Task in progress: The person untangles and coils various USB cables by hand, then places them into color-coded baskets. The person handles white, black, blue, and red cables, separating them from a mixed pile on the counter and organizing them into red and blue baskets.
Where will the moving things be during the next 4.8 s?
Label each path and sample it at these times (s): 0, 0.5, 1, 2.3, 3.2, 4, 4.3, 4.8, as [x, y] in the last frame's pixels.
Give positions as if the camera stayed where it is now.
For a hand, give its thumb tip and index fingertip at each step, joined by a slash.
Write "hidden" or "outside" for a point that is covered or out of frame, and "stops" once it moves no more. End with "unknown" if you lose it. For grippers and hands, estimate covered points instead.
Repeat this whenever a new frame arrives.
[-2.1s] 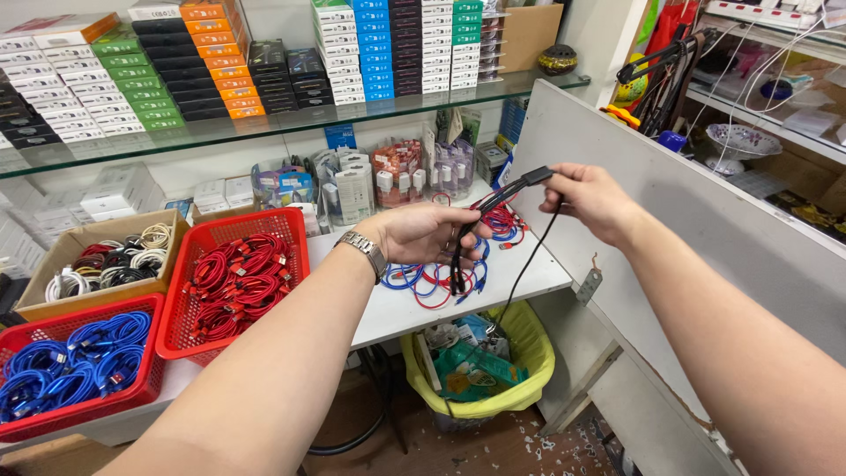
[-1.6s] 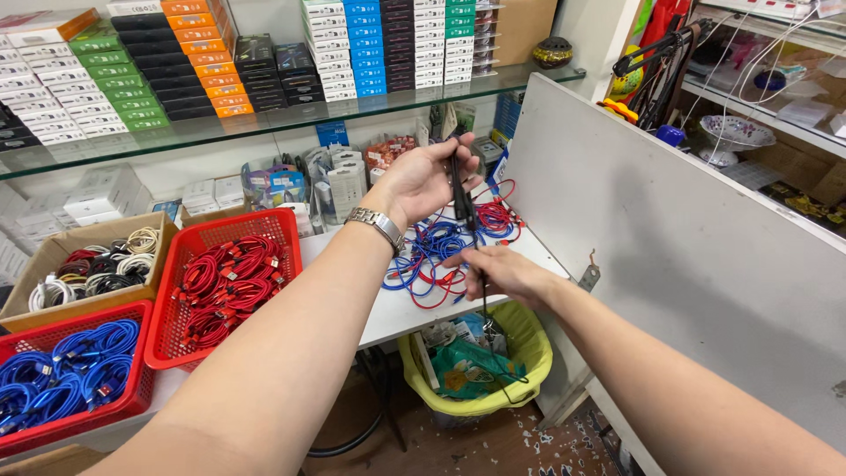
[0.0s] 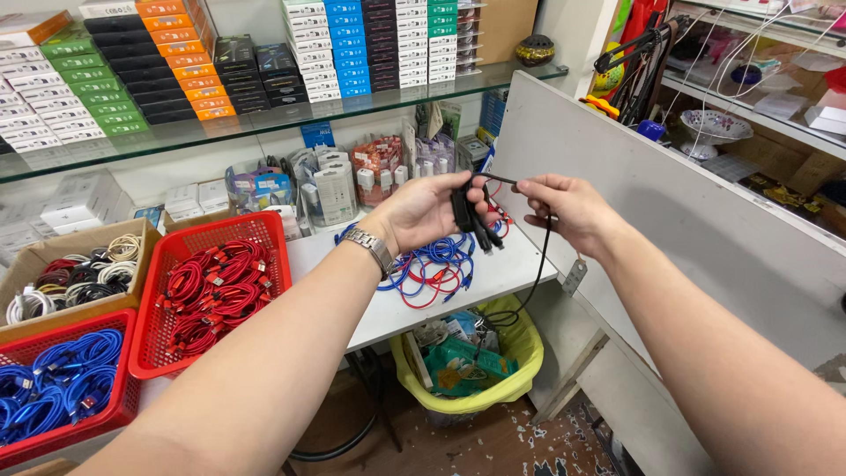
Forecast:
black multi-head USB cable: [473, 212] [448, 223] [456, 242] [420, 201] [453, 199] [465, 214] [447, 214] [446, 232]
left hand: [466, 169]/[480, 184] [448, 180]/[460, 189] [458, 199]/[470, 218] [413, 155]/[422, 159] [442, 161]/[455, 164] [458, 164]/[466, 177] [441, 172]/[453, 181] [459, 200]/[467, 219]
right hand: [524, 188]/[519, 193] [457, 256]/[441, 269] [504, 198]/[503, 207] [458, 313]/[446, 333] [471, 261]/[455, 273] [499, 229]/[490, 232] [452, 246]/[446, 246] [470, 215]/[466, 217]

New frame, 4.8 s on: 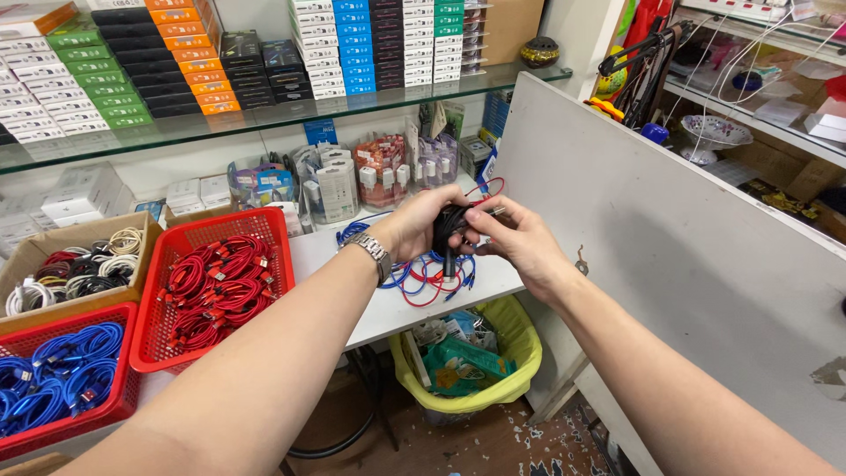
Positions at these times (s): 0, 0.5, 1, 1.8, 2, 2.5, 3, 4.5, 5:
black multi-head USB cable: [449, 231] [471, 222] [468, 229] [430, 223] [430, 224] [384, 246] [325, 226] [44, 225] [71, 250]
left hand: [462, 199]/[471, 219] [476, 229]/[477, 218] [457, 233]/[449, 221] [445, 231]/[450, 218] [442, 231]/[449, 212] [405, 248]/[400, 245] [347, 232]/[343, 224] [57, 231]/[59, 228] [92, 255]/[93, 247]
right hand: [474, 215]/[470, 216] [498, 202]/[494, 212] [483, 224]/[486, 215] [448, 233]/[443, 219] [443, 239]/[446, 219] [424, 230]/[414, 227] [357, 228]/[355, 230] [93, 235]/[107, 224] [120, 253]/[122, 241]

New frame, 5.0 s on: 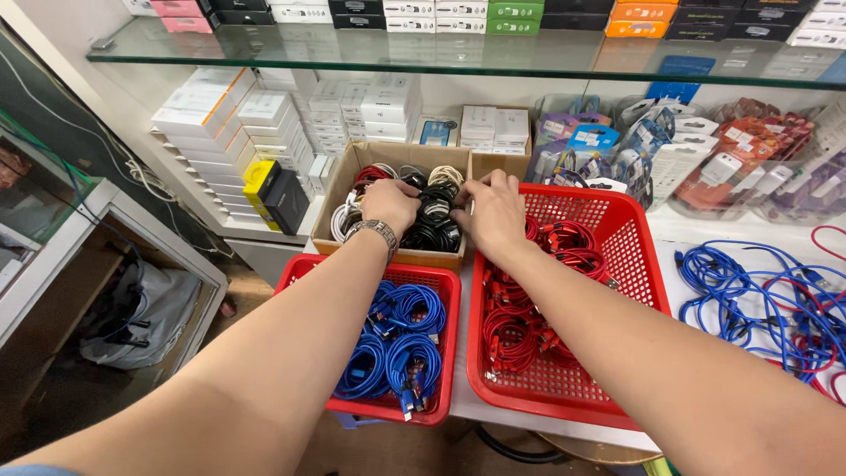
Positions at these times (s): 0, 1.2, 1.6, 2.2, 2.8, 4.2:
black multi-head USB cable: [435, 212] [484, 238] stops
left hand: [417, 202]/[416, 190] outside outside outside outside outside
right hand: [456, 218]/[461, 203] outside outside/[843, 360] outside outside outside

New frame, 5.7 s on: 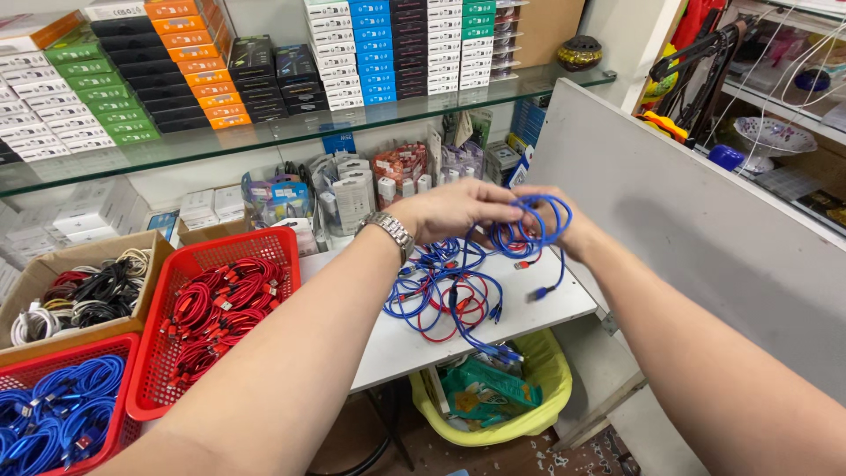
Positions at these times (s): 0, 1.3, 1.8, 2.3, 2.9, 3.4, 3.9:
blue multi-head USB cable: [531, 222] [524, 217] [539, 236] [558, 242] [514, 188] [558, 219] [565, 215]
left hand: [516, 212]/[527, 222] [518, 193]/[520, 192] [521, 229]/[521, 231] [540, 236]/[540, 236] [475, 184]/[478, 185] [561, 199]/[565, 205] [539, 206]/[544, 211]
right hand: [501, 209]/[495, 204] [529, 246]/[519, 249] [571, 223]/[555, 222] [547, 209]/[539, 214] [611, 194]/[590, 207] [568, 211]/[564, 204] [622, 229]/[597, 251]

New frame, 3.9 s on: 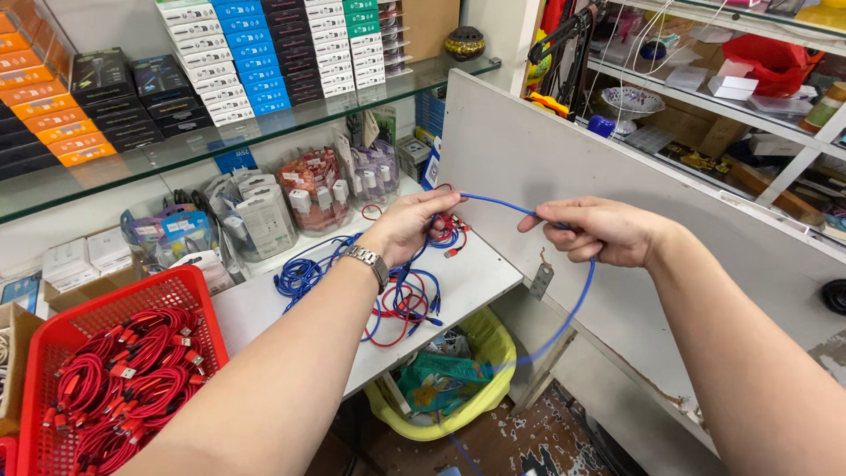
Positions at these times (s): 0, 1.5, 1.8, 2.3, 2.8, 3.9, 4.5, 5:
blue multi-head USB cable: [482, 201] [445, 199] [436, 213] [427, 222] [364, 206] [345, 225] [304, 202] [312, 225]
left hand: [457, 196]/[463, 200] [435, 155]/[452, 158] [432, 171]/[446, 171] [439, 196]/[447, 203] [350, 181]/[363, 178] [335, 189]/[349, 205] [267, 171]/[287, 167] [302, 180]/[323, 184]
right hand: [534, 206]/[516, 230] [446, 259]/[436, 277] [450, 268]/[434, 285] [455, 259]/[444, 276] [399, 308]/[405, 320] [362, 191]/[351, 192] [434, 206]/[429, 210] [374, 268]/[372, 287]

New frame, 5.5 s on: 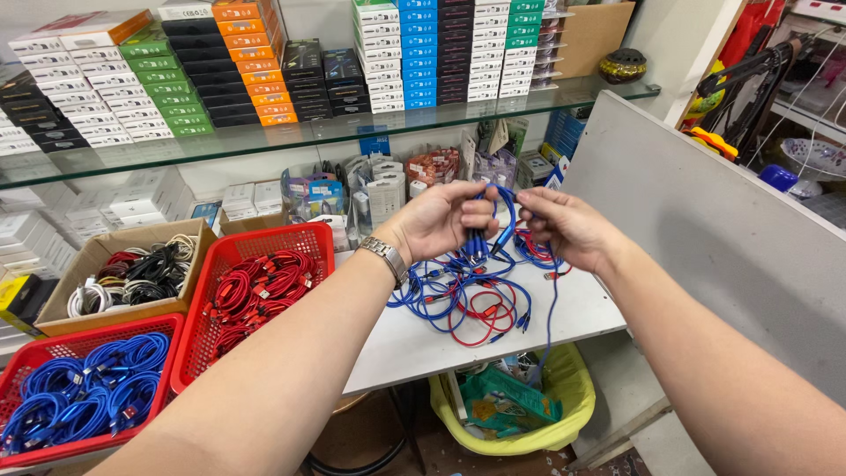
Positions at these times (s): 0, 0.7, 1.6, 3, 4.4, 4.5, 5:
blue multi-head USB cable: [488, 225] [456, 222] [482, 225] [473, 209] [486, 233] [487, 226] [450, 198]
left hand: [477, 182]/[487, 197] [449, 176]/[466, 180] [477, 179]/[482, 196] [461, 163]/[466, 175] [487, 199]/[492, 226] [480, 187]/[488, 204] [461, 168]/[461, 179]
right hand: [524, 195]/[522, 203] [475, 278]/[454, 287] [549, 210]/[541, 215] [515, 227]/[514, 246] [521, 198]/[520, 207] [527, 200]/[520, 206] [460, 257]/[448, 263]

